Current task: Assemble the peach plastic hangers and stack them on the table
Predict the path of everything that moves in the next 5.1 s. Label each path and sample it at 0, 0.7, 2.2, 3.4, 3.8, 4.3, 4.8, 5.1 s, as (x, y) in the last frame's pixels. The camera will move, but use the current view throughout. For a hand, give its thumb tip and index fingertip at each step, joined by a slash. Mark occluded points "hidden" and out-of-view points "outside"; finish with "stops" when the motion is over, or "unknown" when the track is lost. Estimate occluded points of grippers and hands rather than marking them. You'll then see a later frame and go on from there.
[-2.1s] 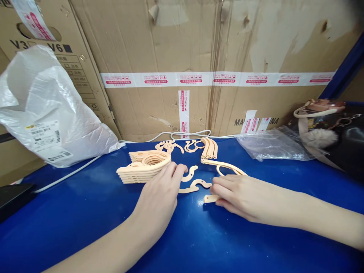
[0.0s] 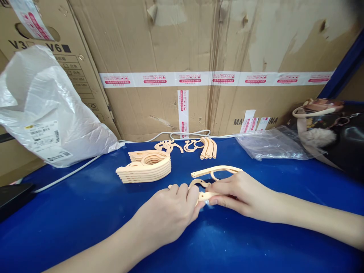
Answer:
peach folding hanger: (225, 174) (225, 176) (226, 201) (224, 215) (208, 235) (194, 216) (197, 193) (199, 189)
peach hanger end piece: (198, 198) (195, 206) (197, 232) hidden hidden (198, 189) (199, 182) (198, 180)
peach hanger end piece: (194, 184) (194, 184) (194, 184) (194, 184) (196, 181) (228, 161) (218, 173) (216, 180)
left hand: (199, 200)/(191, 203) (200, 202)/(190, 207) (189, 227)/(204, 226) (199, 231)/(215, 227) (194, 212)/(202, 219) (186, 200)/(190, 201) (188, 189)/(193, 189) (199, 201)/(200, 199)
right hand: (210, 202)/(214, 207) (211, 204)/(216, 211) (215, 174)/(208, 176) (215, 194)/(213, 192) (208, 186)/(206, 185) (227, 139)/(223, 141) (216, 179)/(208, 178) (217, 181)/(219, 190)

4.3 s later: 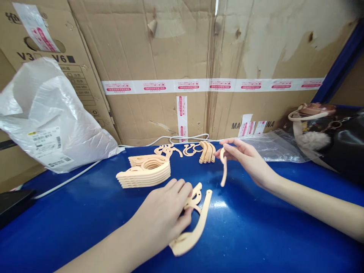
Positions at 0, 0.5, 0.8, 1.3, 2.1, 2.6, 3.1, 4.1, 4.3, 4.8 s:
peach folding hanger: (192, 220) (195, 197) (197, 193) (187, 202) (190, 199) (194, 194) (191, 193) (197, 194) (197, 197) (192, 206)
peach hanger end piece: (196, 193) (197, 186) (197, 184) (196, 190) (198, 185) hidden hidden (197, 186) (199, 186) (193, 181)
peach hanger end piece: (224, 165) (216, 178) (214, 184) (219, 203) (217, 181) (217, 188) (213, 193) (221, 200) (222, 201) (215, 190)
left hand: (184, 205)/(188, 205) (186, 194)/(191, 194) (197, 205)/(199, 203) (182, 192)/(191, 194) (206, 219)/(196, 221) (206, 200)/(202, 202) (204, 203)/(203, 202) (204, 204)/(203, 210) (203, 201)/(201, 209) (194, 200)/(201, 193)
right hand: (223, 145)/(220, 146) (213, 184)/(206, 182) (214, 185)/(217, 194) (217, 208)/(213, 213) (218, 181)/(218, 192) (215, 190)/(222, 203) (213, 196)/(217, 202) (215, 200)/(221, 200) (216, 207)/(222, 204) (227, 204)/(220, 209)

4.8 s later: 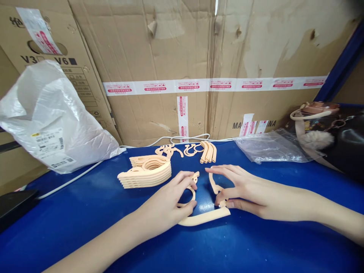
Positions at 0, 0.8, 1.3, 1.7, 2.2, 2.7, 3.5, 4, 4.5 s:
peach folding hanger: (193, 206) (199, 217) (206, 205) (212, 204) (208, 194) (209, 191) (157, 153) (149, 162) (150, 163)
peach hanger end piece: (194, 180) (194, 187) (194, 191) (195, 191) (192, 199) (192, 197) hidden hidden hidden
peach hanger end piece: (216, 190) (209, 211) (216, 188) (208, 184) (196, 183) (196, 180) hidden hidden hidden
left hand: (195, 200)/(202, 193) (196, 193)/(200, 196) (181, 194)/(201, 187) (190, 205)/(203, 182) (204, 214)/(201, 184) (205, 212)/(198, 182) (154, 164)/(157, 143) (140, 167)/(146, 152) (143, 171)/(146, 154)
right hand: (229, 205)/(221, 210) (235, 235)/(209, 223) (229, 188)/(213, 192) (219, 211)/(211, 198) (218, 186)/(224, 193) (221, 187)/(224, 194) (221, 198)/(209, 185) unknown

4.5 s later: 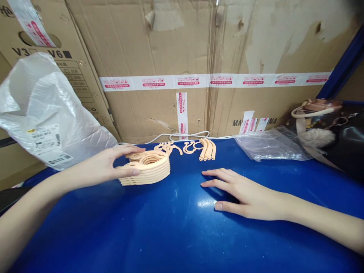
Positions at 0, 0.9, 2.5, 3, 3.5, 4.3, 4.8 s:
curved peach hanger arm: hidden hidden hidden hidden hidden (204, 150) (218, 162)
curved peach hanger arm: hidden hidden hidden hidden hidden (206, 149) (221, 161)
left hand: (140, 169)/(143, 151) (129, 158)/(133, 152) (122, 178)/(120, 180) (126, 181)/(122, 173) (127, 161)/(126, 168) (189, 195)/(186, 207) (191, 189)/(182, 205)
right hand: (216, 210)/(202, 187) (216, 209)/(201, 187) (215, 209)/(200, 188) (215, 210)/(200, 188) (215, 211)/(200, 189) (199, 146)/(207, 143) (211, 161)/(211, 155)

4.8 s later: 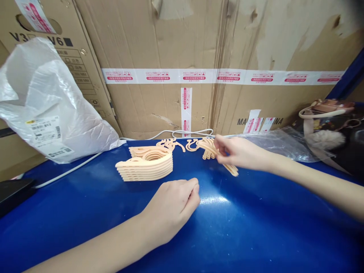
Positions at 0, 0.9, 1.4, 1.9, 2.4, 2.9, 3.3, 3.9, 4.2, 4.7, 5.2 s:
curved peach hanger arm: (224, 161) (217, 207) (218, 207) (218, 211) stops
curved peach hanger arm: (227, 160) (213, 199) (214, 199) (215, 203) (212, 202) stops
peach hanger hook: hidden (189, 145) (196, 155) (220, 185) stops
peach hanger end piece: hidden hidden hidden hidden hidden hidden (173, 148) (177, 150) (180, 152) (187, 161) (183, 159)
peach hanger end piece: hidden hidden hidden hidden hidden hidden hidden hidden (184, 154) (193, 160) (190, 161)
left hand: (198, 189)/(189, 205) (201, 206)/(201, 203) (201, 207)/(201, 204) (213, 217)/(204, 205) (208, 209)/(205, 209) (206, 210)/(205, 210) (205, 209)/(203, 206) (206, 208)/(204, 206) (206, 208)/(204, 207) (217, 210)/(207, 196) (207, 188)/(205, 172)
right hand: (217, 160)/(217, 153) (192, 151)/(193, 149) (203, 165)/(204, 166) (231, 196)/(233, 195) (214, 168)/(214, 169) (167, 144)/(175, 140) (169, 145)/(171, 142) unknown

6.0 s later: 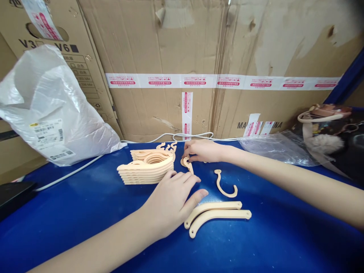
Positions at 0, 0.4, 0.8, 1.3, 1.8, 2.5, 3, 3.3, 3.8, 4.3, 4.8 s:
curved peach hanger arm: (217, 215) (217, 215) (217, 215) (217, 215) (217, 215) (217, 215) (221, 215) (213, 202) (197, 180) (200, 188) (203, 186)
peach hanger hook: (223, 190) (223, 190) (223, 190) (223, 190) (223, 190) (235, 177) (224, 167) (224, 166) (218, 168) stops
peach hanger end piece: (185, 164) (193, 178) (197, 182) (198, 184) (200, 174) (203, 172) stops
peach hanger end piece: (189, 166) (196, 180) (199, 184) (200, 188) (202, 176) (203, 176) hidden hidden hidden hidden hidden
left hand: (205, 190)/(203, 186) (187, 193)/(190, 200) (185, 202)/(192, 192) (191, 210)/(194, 196) (193, 197)/(196, 178) (199, 195)/(205, 180) (209, 221)/(208, 225) (210, 182)/(207, 190) (200, 182)/(200, 192) (202, 192)/(207, 194) (204, 194)/(215, 184)
right hand: (189, 160)/(183, 161) (200, 178)/(198, 174) (205, 182)/(207, 178) (206, 189)/(211, 181) (225, 173)/(217, 176) (225, 174)/(225, 174) (220, 177)/(218, 180) (220, 173)/(219, 174) (213, 177)/(211, 168) (216, 172)/(210, 154) (217, 174)/(208, 156)

